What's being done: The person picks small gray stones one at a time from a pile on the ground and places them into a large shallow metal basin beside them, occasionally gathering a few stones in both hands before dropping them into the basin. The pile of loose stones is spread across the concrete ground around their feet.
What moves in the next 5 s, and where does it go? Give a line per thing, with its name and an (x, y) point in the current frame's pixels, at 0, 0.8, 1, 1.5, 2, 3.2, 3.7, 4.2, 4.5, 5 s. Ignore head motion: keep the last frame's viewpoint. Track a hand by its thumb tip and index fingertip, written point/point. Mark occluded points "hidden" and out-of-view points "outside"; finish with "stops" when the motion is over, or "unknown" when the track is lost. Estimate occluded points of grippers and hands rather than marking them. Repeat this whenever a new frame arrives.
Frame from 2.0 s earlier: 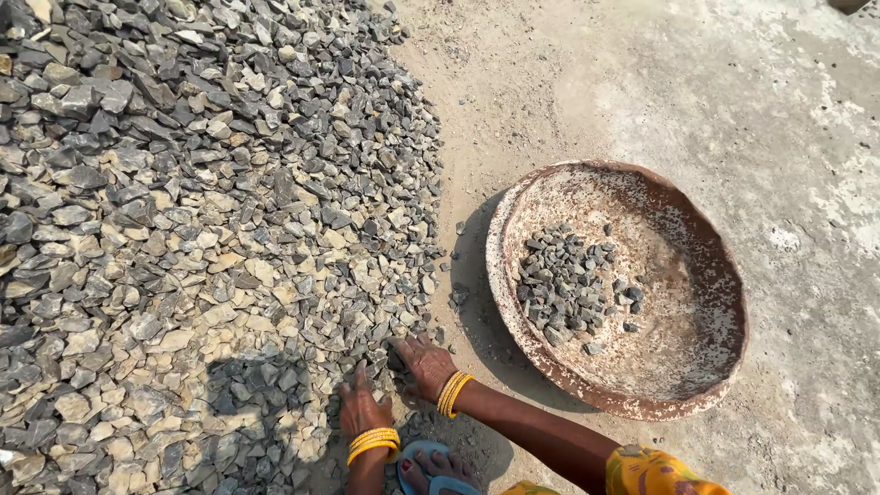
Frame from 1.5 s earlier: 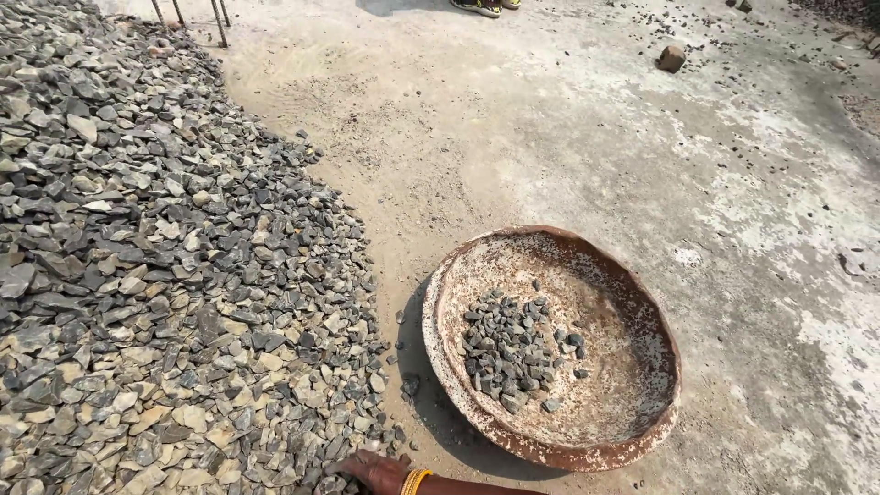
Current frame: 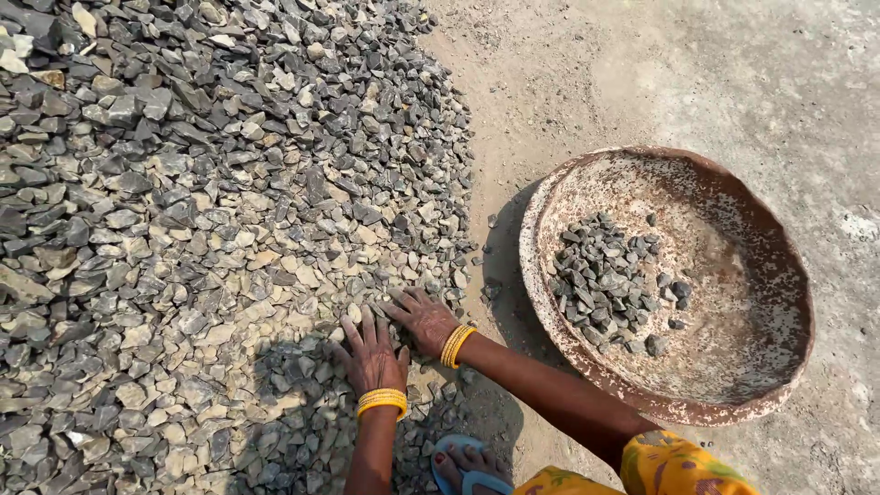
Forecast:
handful of gray stones: hidden hidden hidden (415, 384) (407, 391) (596, 291) hidden hidden hidden hidden
left hand: (406, 349)/(378, 308) (427, 389)/(390, 343) (429, 412)/(395, 360) (422, 414)/(374, 372) (421, 421)/(376, 369) (580, 323)/(536, 274) (389, 438)/(367, 406) (381, 442)/(367, 408) (381, 439)/(366, 407) (375, 436)/(362, 402)
right hand: (412, 335)/(381, 295) (426, 352)/(409, 322) (435, 384)/(412, 357) (459, 393)/(445, 328) (431, 410)/(404, 349) (622, 311)/(627, 257) (382, 272)/(365, 226) (335, 293)/(313, 241) (378, 387)/(343, 350) (365, 307)/(360, 263)

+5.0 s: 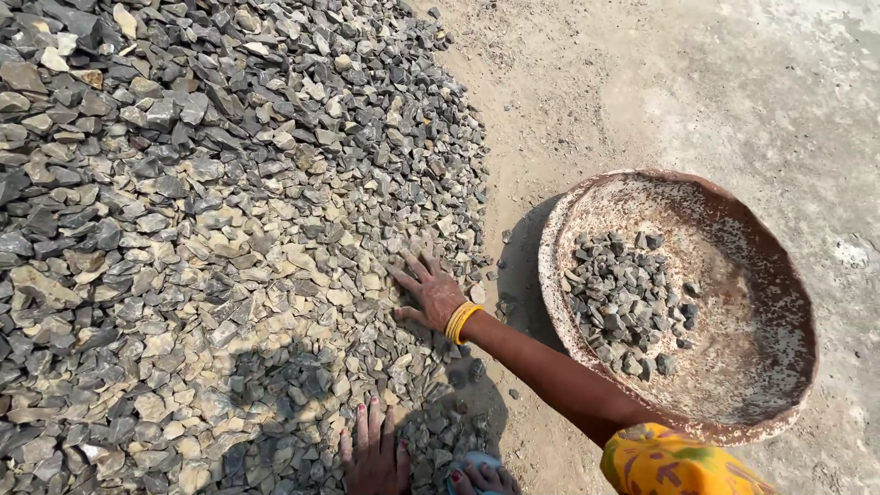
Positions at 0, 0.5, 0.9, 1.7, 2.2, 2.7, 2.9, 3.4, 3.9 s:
left hand: (401, 448)/(389, 412) (402, 447)/(389, 409) (402, 445)/(388, 410) (453, 408)/(425, 365) (460, 396)/(413, 361) (456, 464)/(400, 409) (462, 470)/(385, 421) (449, 457)/(388, 408) (464, 457)/(403, 400)
right hand: (395, 315)/(392, 270) (412, 285)/(411, 249) (415, 365)/(407, 340) (459, 388)/(441, 356) (475, 342)/(468, 318) (489, 411)/(485, 346) (492, 434)/(471, 360) (470, 440)/(432, 372) (477, 438)/(432, 375)

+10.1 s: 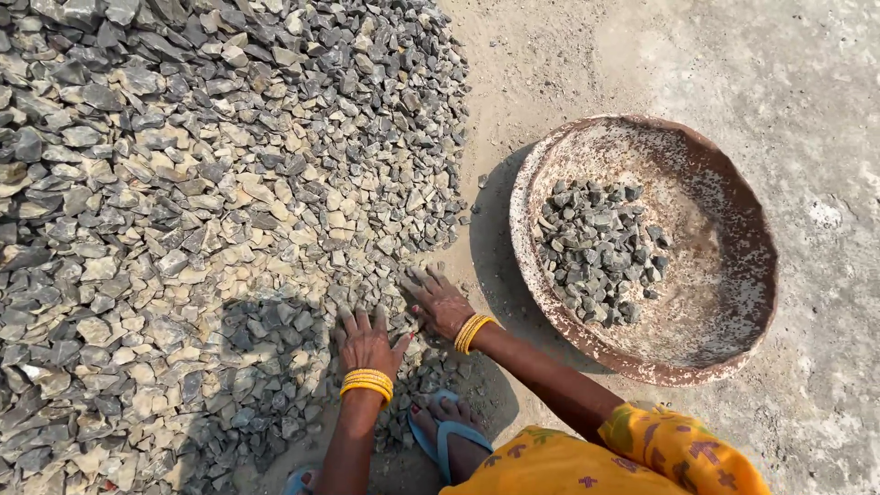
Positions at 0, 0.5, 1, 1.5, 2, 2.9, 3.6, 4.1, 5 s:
handful of gray stones: hidden hidden (394, 352) (398, 350) (418, 345) hidden hidden hidden hidden
left hand: (406, 338)/(373, 305) (387, 364)/(340, 342) (412, 377)/(353, 338) (413, 373)/(364, 333) (430, 358)/(398, 318) (388, 418)/(344, 388) (383, 385)/(371, 342) (407, 339)/(363, 305) (394, 374)/(334, 366)
right hand: (414, 307)/(404, 280) (449, 317)/(449, 288) (413, 383)/(412, 317) (420, 378)/(401, 322) (434, 371)/(405, 321) (464, 382)/(474, 340) (411, 384)/(419, 322) (403, 302)/(403, 267) (436, 357)/(416, 302)

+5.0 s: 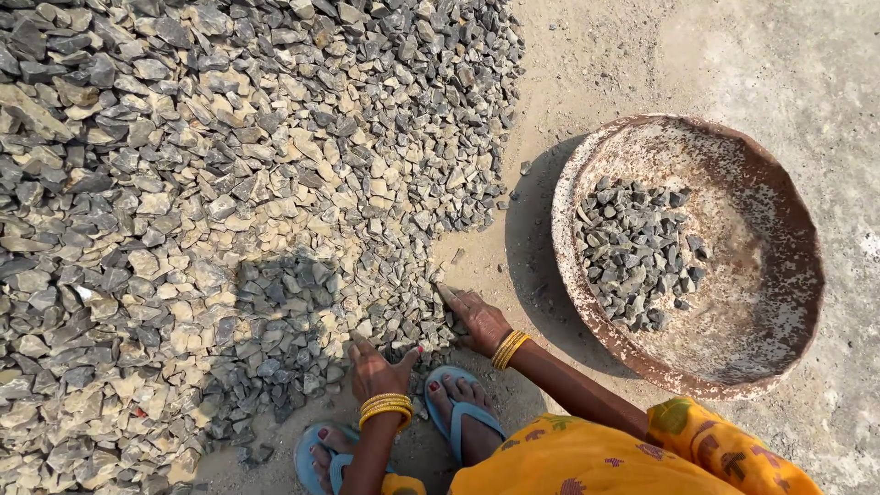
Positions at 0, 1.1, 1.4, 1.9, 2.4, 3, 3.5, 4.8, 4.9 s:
handful of gray stones: (411, 329) (421, 319) (582, 258) hidden hidden hidden hidden hidden hidden
left hand: (413, 356)/(355, 341) (437, 332)/(398, 292) (587, 286)/(553, 224) (346, 391)/(311, 330) outside (233, 358)/(132, 350) (280, 335)/(220, 308) (344, 351)/(294, 307) (360, 368)/(313, 322)
right hand: (456, 343)/(443, 286) (439, 363)/(425, 285) (580, 311)/(602, 224) (611, 330)/(605, 286) (414, 394)/(346, 360) (301, 343)/(273, 307) (348, 302)/(336, 267) (358, 328)/(338, 287) (364, 339)/(342, 302)

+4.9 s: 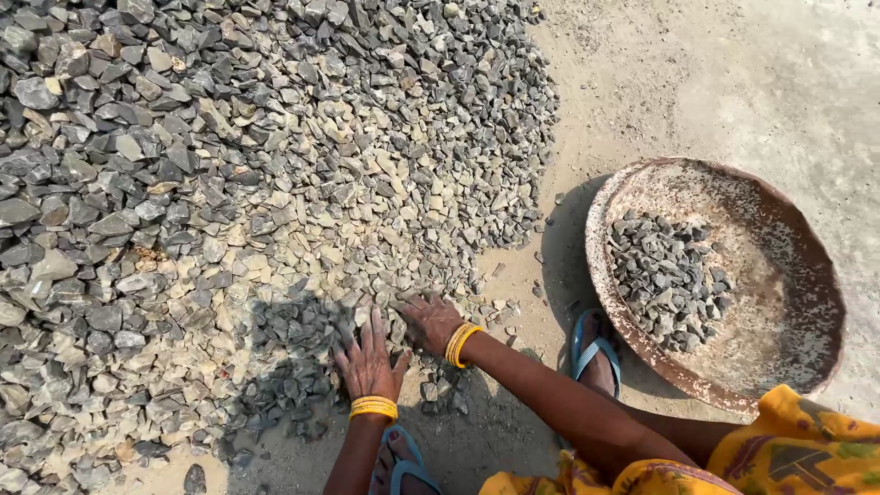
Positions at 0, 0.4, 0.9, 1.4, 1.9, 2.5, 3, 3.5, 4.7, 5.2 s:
handful of gray stones: hidden hidden (407, 353) (410, 365) (436, 328) hidden hidden hidden hidden hidden
left hand: (408, 357)/(372, 309) (399, 396)/(358, 357) (426, 379)/(373, 344) (426, 387)/(382, 344) (447, 351)/(418, 308) (507, 310)/(474, 269) (395, 367)/(363, 326) (381, 360)/(348, 326) (416, 403)/(359, 364) (420, 406)/(364, 356)
right hand: (411, 334)/(394, 299) (436, 342)/(428, 299) (433, 372)/(409, 316) (431, 382)/(410, 325) (459, 352)/(436, 294) (619, 253)/(609, 215) (400, 345)/(379, 303) (438, 314)/(429, 286) (430, 389)/(398, 323) (426, 391)/(394, 329)

